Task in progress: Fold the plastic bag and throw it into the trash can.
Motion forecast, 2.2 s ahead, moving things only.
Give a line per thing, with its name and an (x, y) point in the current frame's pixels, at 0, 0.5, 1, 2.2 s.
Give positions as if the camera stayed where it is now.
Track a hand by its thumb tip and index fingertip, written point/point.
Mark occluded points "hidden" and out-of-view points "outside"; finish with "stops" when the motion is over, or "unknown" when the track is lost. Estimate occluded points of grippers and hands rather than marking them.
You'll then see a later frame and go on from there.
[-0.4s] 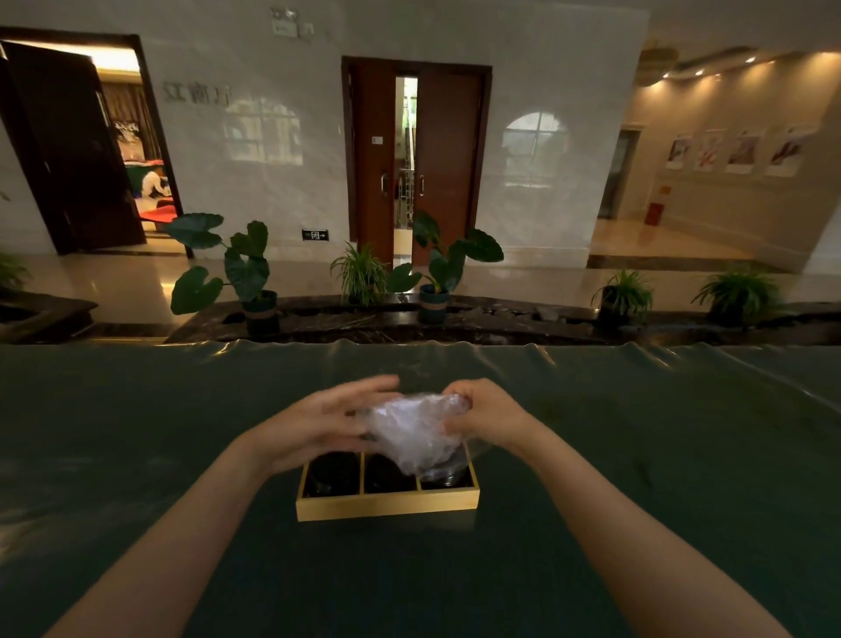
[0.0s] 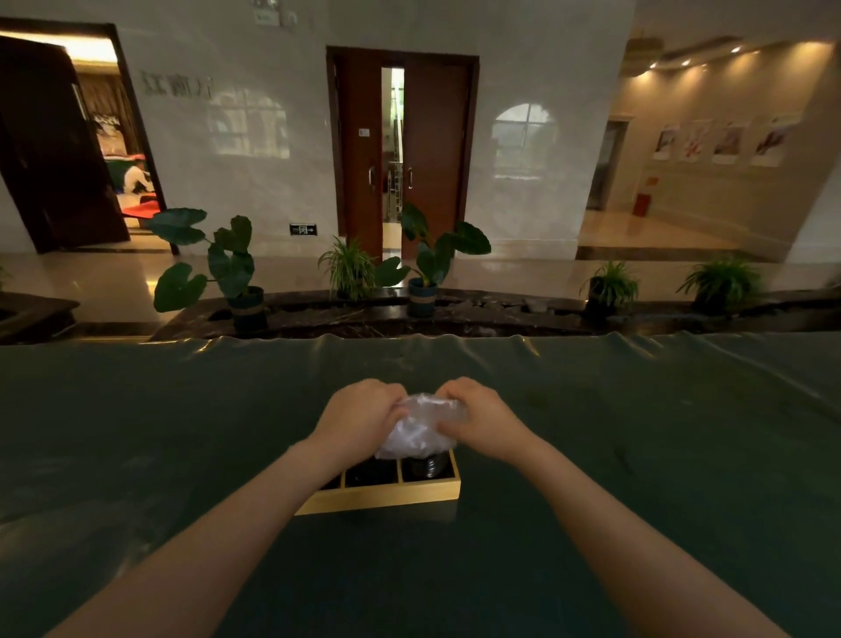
clear plastic bag: (419, 426) (535, 434) (645, 524) outside
left hand: (406, 402)/(404, 403) (530, 405)/(526, 408) (630, 487)/(617, 488) outside
right hand: (435, 423)/(428, 411) (567, 421)/(558, 410) (690, 521)/(670, 488) outside

